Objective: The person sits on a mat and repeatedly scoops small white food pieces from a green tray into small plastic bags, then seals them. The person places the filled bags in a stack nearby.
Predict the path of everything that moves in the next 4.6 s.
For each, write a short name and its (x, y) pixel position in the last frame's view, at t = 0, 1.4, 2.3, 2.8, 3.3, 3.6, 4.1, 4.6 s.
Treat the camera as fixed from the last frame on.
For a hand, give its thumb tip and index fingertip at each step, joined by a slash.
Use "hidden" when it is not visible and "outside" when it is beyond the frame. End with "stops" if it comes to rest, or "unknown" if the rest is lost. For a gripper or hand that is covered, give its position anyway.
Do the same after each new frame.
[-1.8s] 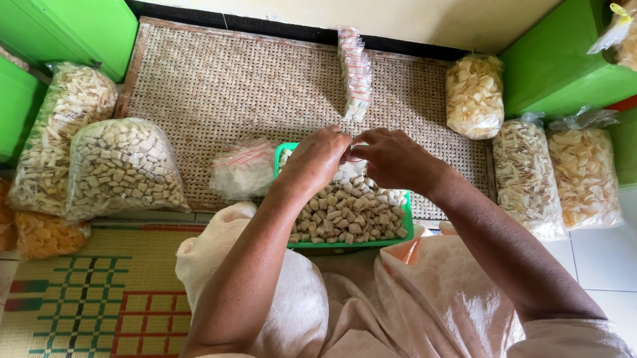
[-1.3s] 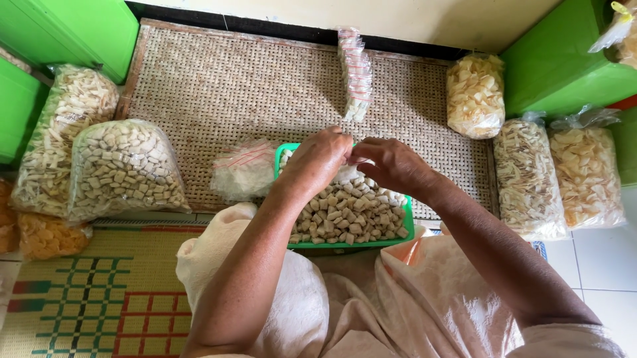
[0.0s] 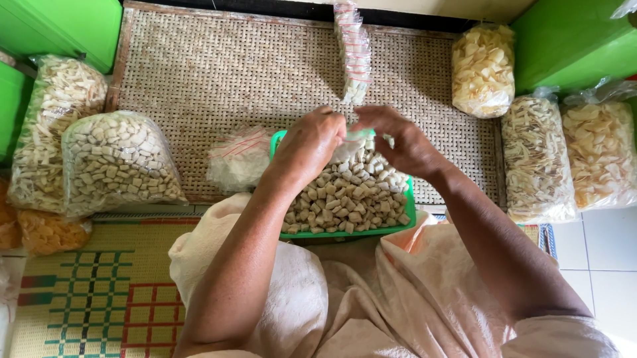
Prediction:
small clear zip bag with red stripe: (350, 146) (345, 127) (349, 129) (353, 133) (357, 137) (359, 132) (349, 133) (351, 133)
left hand: (336, 142)/(336, 147) (326, 127)/(333, 126) (329, 126)/(334, 128) (332, 131)/(337, 132) (337, 129)/(338, 131) (340, 128)/(342, 130) (330, 128)/(333, 132) (330, 129)/(333, 132)
right hand: (377, 137)/(353, 133) (358, 171)/(357, 165) (377, 139)/(375, 134) (367, 108)/(364, 103) (378, 118)/(373, 101) (369, 139)/(370, 115) (378, 166)/(373, 161) (370, 152)/(374, 146)

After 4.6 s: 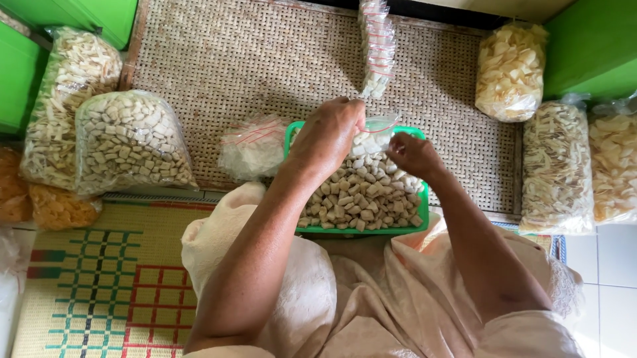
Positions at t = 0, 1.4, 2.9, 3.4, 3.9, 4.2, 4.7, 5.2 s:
small clear zip bag with red stripe: (374, 135) (373, 150) stops
right hand: (387, 153)/(391, 146) (385, 135)/(380, 130) (399, 165)/(393, 154) (396, 182)/(391, 171) (371, 175)/(366, 169) (365, 183)/(365, 182) (365, 196)/(364, 191) (356, 207)/(358, 199)

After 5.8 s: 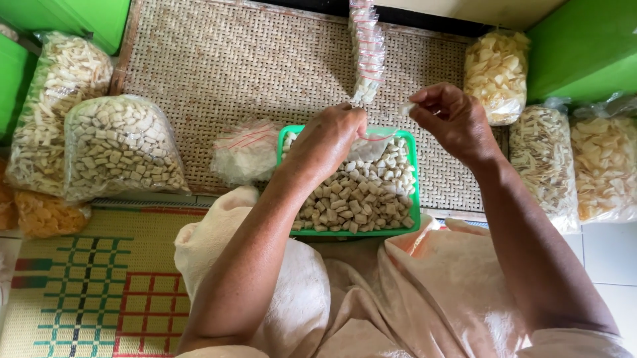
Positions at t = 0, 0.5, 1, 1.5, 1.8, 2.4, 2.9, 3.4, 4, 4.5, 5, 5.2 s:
small clear zip bag with red stripe: (371, 145) (383, 153) (381, 157) (377, 160) (376, 160) (388, 162) (392, 182) (394, 109) (365, 110) (358, 112) (358, 113) (360, 89)
small white food piece: (407, 108) (375, 136) hidden hidden hidden hidden hidden hidden hidden hidden hidden hidden
left hand: (351, 138)/(357, 138) (353, 143)/(361, 142) (351, 146)/(359, 145) (354, 147)/(361, 147) (353, 147)/(364, 145) (370, 144)/(376, 132) (367, 174)/(373, 172) (325, 186)/(328, 176) (333, 237)/(341, 215) (340, 240)/(345, 231) (336, 254)/(342, 234) (329, 251)/(340, 234)
right hand: (410, 113)/(412, 105) (382, 135)/(383, 129) (382, 146)/(382, 138) (374, 149)/(382, 145) (380, 151)/(378, 148) (385, 149)/(389, 128) (387, 170)/(382, 164) (405, 115)/(406, 111) (376, 119)/(375, 119) (373, 116)/(372, 117) (377, 116)/(374, 108) (384, 111)/(381, 107)

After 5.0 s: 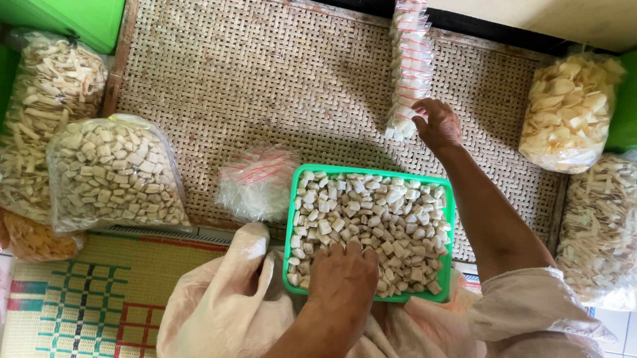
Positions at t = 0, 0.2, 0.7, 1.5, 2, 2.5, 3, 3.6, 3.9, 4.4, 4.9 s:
small clear zip bag with red stripe: (401, 125) (409, 99) stops
small clear zip bag with red stripe: hidden hidden hidden hidden (256, 144) (270, 132) (424, 188) (423, 199) (420, 196) (446, 157) (440, 158)
left hand: (356, 290)/(365, 265) (349, 288)/(363, 267) (329, 215)/(334, 222) (266, 168)/(247, 153) (270, 155)/(265, 152) (301, 129)/(287, 127) (419, 209)/(401, 185) (411, 197)/(409, 175) (408, 195)/(391, 178) (433, 181)/(428, 168) (422, 153)/(455, 111)
right hand: (415, 116)/(413, 107) (426, 113)/(423, 108) (487, 179)/(476, 168) (586, 213)/(583, 197) (581, 200)/(575, 185) (582, 190)/(569, 172) (473, 215)/(469, 190) (456, 212)/(462, 198) (456, 206)/(454, 188) (462, 157)/(470, 143) (457, 163)/(460, 156)

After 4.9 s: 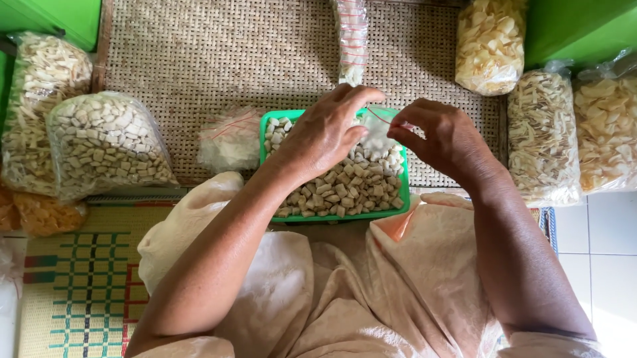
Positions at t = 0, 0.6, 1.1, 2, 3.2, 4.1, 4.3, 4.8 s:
small clear zip bag with red stripe: (376, 131) (365, 141) (358, 120) (356, 112) (367, 135) (372, 146) (372, 133) (373, 139)
left hand: (361, 130)/(379, 90) (351, 146)/(356, 136) (338, 122)/(340, 127) (326, 126)/(335, 129) (335, 139)/(345, 146) (344, 142)/(351, 141) (344, 135)/(344, 136) (354, 134)/(350, 141)
right hand: (391, 133)/(394, 128) (368, 138)/(367, 136) (388, 95)/(384, 83) (348, 171)/(341, 155) (387, 128)/(393, 96) (385, 129)/(376, 118) (393, 139)/(391, 111) (371, 154)/(372, 140)

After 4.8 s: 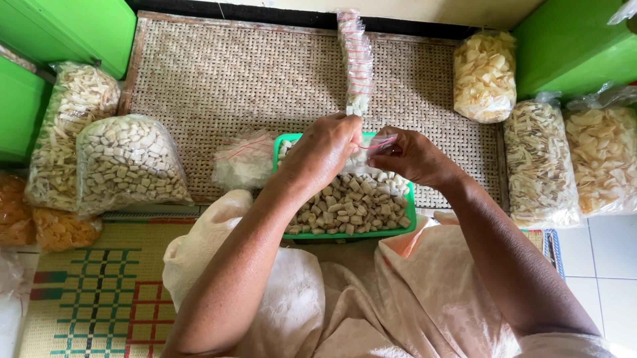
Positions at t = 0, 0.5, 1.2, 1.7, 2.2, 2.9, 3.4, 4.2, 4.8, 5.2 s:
small clear zip bag with red stripe: (372, 153) (376, 153) (372, 159) (369, 154) (359, 145) (362, 150) (363, 161) (361, 166) stops
left hand: (355, 148)/(351, 153) (356, 150)/(350, 153) (351, 150)/(350, 154) (349, 154)/(350, 158) (335, 140)/(343, 145) (338, 148)/(345, 151) (346, 156)/(350, 160) (353, 153)/(351, 159) stops
right hand: (370, 168)/(371, 155) (367, 166)/(364, 155) (366, 168)/(369, 160) (365, 163)/(366, 157) (378, 193)/(369, 183) (376, 151)/(376, 139) (372, 150)/(371, 139) (369, 165)/(365, 154) stops

